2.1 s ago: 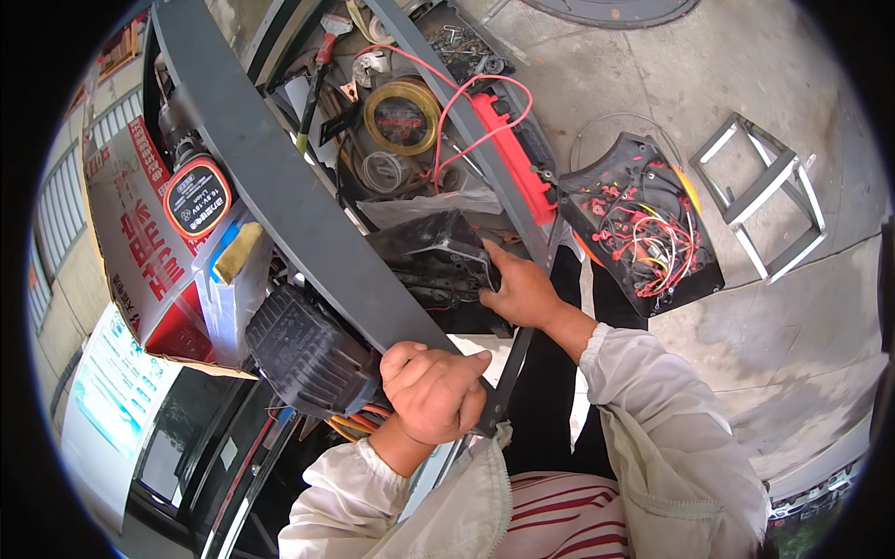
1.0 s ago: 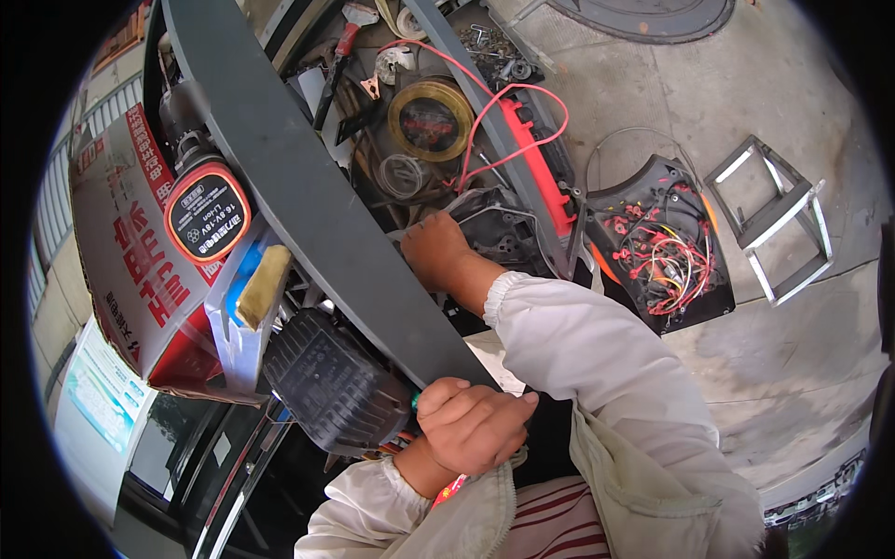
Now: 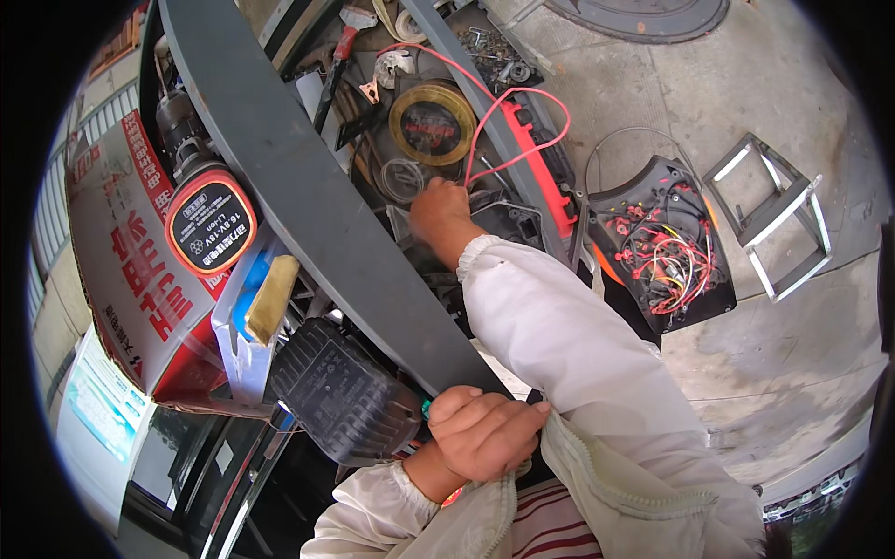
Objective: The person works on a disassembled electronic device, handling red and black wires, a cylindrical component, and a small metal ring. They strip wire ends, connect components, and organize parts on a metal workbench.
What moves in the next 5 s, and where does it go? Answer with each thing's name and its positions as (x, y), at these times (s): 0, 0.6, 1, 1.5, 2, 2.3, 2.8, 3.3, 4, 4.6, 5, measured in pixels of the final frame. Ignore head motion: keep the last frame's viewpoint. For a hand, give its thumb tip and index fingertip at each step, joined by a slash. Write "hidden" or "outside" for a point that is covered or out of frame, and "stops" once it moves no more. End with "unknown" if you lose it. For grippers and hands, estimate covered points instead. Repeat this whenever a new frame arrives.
round gold tin with black label: (431, 123) (431, 123) (431, 123) (431, 123) (431, 123) (431, 123) (431, 123) (431, 123) (415, 129) (401, 182) (408, 295)
long red cable: (515, 157) (515, 157) (519, 149) (514, 155) (521, 147) (496, 182) (530, 189) (495, 204) (522, 155) stops
left hand: (523, 417)/(540, 404) (515, 416)/(537, 407) (521, 417)/(537, 401) (513, 417)/(536, 405) (512, 415)/(536, 403) (514, 415)/(536, 405) (516, 414)/(536, 405) (509, 412)/(530, 403) (508, 411)/(526, 400) (491, 419)/(519, 407) (505, 424)/(527, 409)
right hand: (423, 222)/(431, 205) (426, 202)/(427, 195) (423, 174)/(420, 179) (549, 146)/(535, 139) (490, 182)/(484, 176) (499, 181)/(499, 177) (544, 193)/(539, 185) (509, 207)/(506, 197) (442, 125)/(436, 102) (428, 219)/(428, 161) (424, 322)/(411, 273)

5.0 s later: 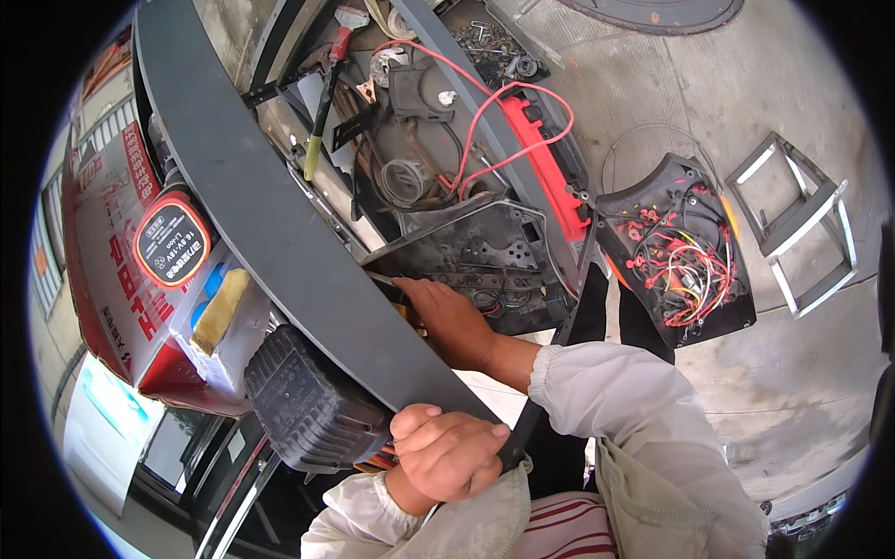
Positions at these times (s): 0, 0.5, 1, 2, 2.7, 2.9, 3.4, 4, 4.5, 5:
round gold tin with black label: (400, 299) (398, 277) (395, 264) (410, 221) (403, 160) (415, 151) stops
left hand: (481, 442)/(502, 430) (483, 439)/(502, 424) (484, 436)/(498, 428) (483, 429)/(501, 420) (461, 425)/(483, 418) (469, 414)/(490, 405) (488, 394)/(499, 384) outside outside (597, 542)/(596, 539)
right hand: (416, 328)/(401, 278) (406, 317)/(407, 259) (415, 307)/(421, 246) (408, 259)/(447, 197) (430, 206)/(445, 165) (618, 303)/(622, 290) (653, 416)/(656, 408) (714, 469)/(712, 464) (780, 459)/(784, 454) (773, 488)/(775, 481)

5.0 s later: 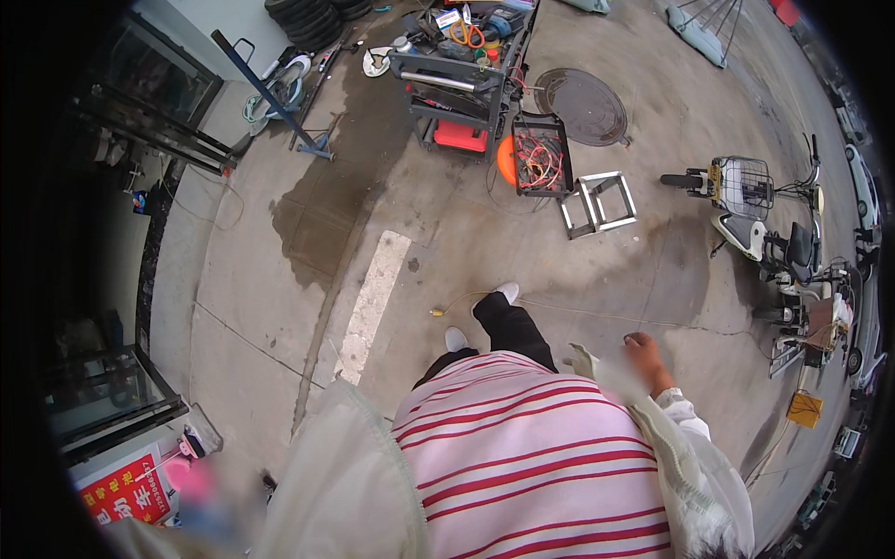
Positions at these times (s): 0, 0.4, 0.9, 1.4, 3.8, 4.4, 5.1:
left hand: (427, 346)/(424, 347) (387, 418)/(385, 419) (399, 396)/(398, 393) (539, 407)/(541, 397) unknown
right hand: (627, 343)/(624, 343) (614, 381)/(616, 377) (601, 415)/(602, 415) (632, 395)/(627, 396) (708, 142)/(706, 146) (679, 80)/(679, 84) (641, 50)/(642, 55)

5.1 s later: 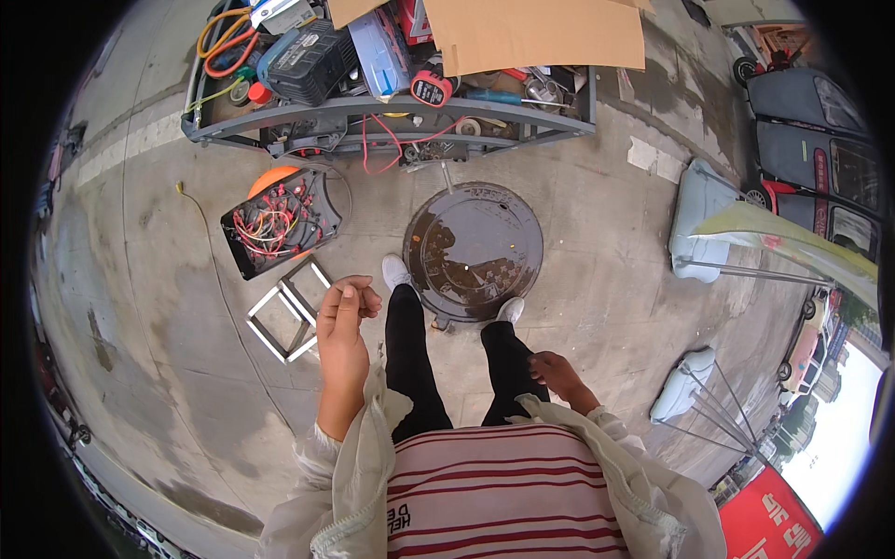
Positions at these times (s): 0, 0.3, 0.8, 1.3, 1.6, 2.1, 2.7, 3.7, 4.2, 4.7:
scraper with red and black handle: hidden hidden (486, 92) (486, 92) (480, 91) (481, 68) (483, 90) (484, 111) stops
thin black cable: hidden hidden hidden hidden hidden hidden hidden (503, 107) (508, 165) (463, 179)
left hand: (347, 289)/(369, 284) (411, 260)/(421, 259) (445, 197)/(453, 199) (433, 135)/(444, 139) (433, 140)/(444, 140) (432, 140)/(442, 141) (428, 138)/(442, 139) (426, 137)/(457, 128) (446, 139)/(470, 145) (448, 155)/(457, 165)
right hand: (536, 356)/(532, 358) (518, 203)/(516, 197) (471, 139)/(472, 132) (472, 136)/(475, 132) (481, 113)/(482, 107) (482, 88)/(480, 85) (484, 105)/(490, 99) (505, 122)/(507, 118) (509, 166)/(508, 164) (506, 174)/(509, 163)

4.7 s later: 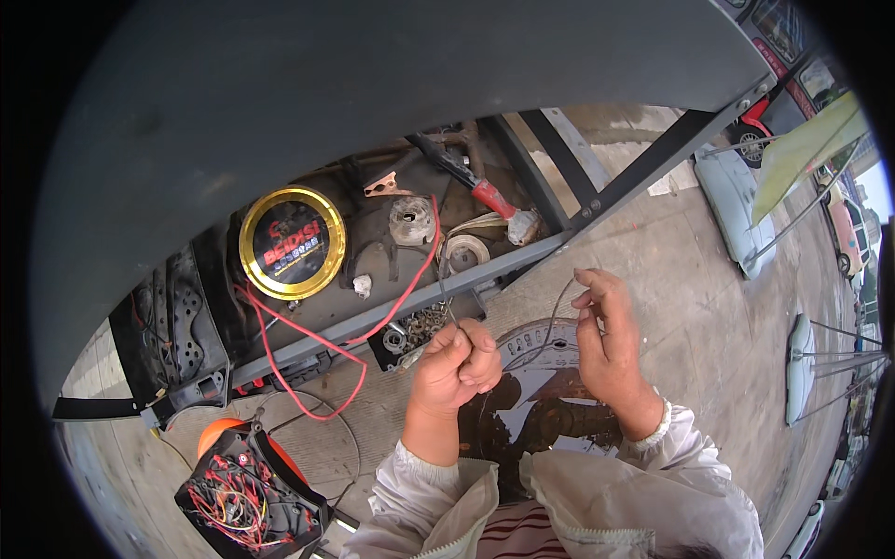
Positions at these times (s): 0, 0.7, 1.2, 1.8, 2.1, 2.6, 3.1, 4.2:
thin black cable: (510, 366) (440, 315) (478, 334) hidden hidden hidden hidden hidden
left hand: (454, 332)/(483, 346) (425, 313)/(455, 312) (450, 325)/(488, 308) (480, 331)/(507, 310) (470, 328)/(497, 305) (484, 322)/(510, 301) (475, 332)/(502, 309) (490, 323)/(510, 320)
right hand: (583, 309)/(579, 285) (487, 141)/(503, 122) (505, 384)/(509, 362) unknown

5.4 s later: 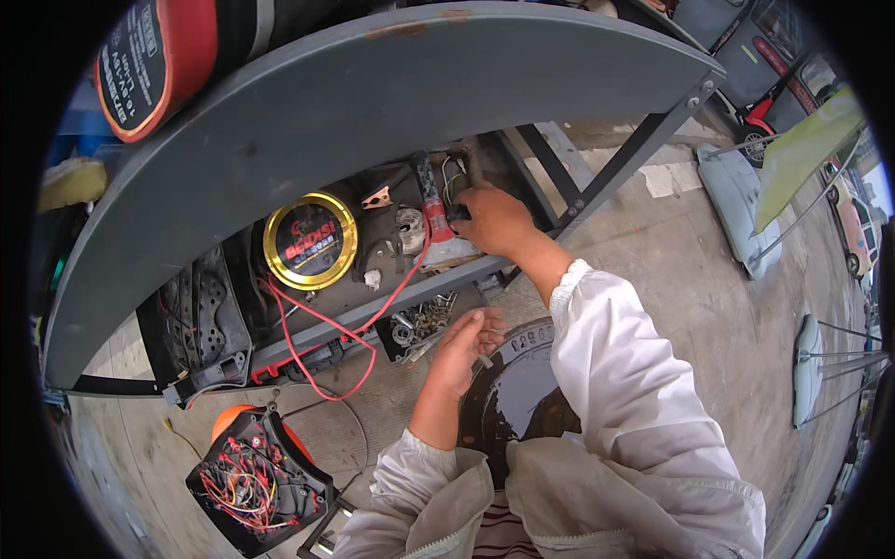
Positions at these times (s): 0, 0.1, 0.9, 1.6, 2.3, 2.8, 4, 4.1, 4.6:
cylindrical ignition switch with colored wires: (459, 212) (461, 212) (464, 162) (461, 323) (457, 330) (443, 338) (411, 363) (417, 366) (436, 372)
keys on a metal ring: hidden hidden hidden hidden hidden (442, 151) (473, 355) (461, 365) (471, 373)
left hand: (476, 313)/(499, 312) (476, 313)/(498, 312) (471, 308)/(491, 307) (444, 312)/(472, 299) (426, 317)/(464, 303) (403, 334)/(439, 319) (376, 370)/(404, 342) (383, 375)/(408, 346) (409, 377)/(426, 354)
right hand: (461, 225)/(462, 200) (461, 221)/(460, 196) (455, 135)/(457, 146) (476, 136)/(473, 131) (460, 127)/(455, 118) (465, 151)/(446, 147) (482, 354)/(481, 345) (480, 369)/(477, 360) (476, 382)/(474, 369)

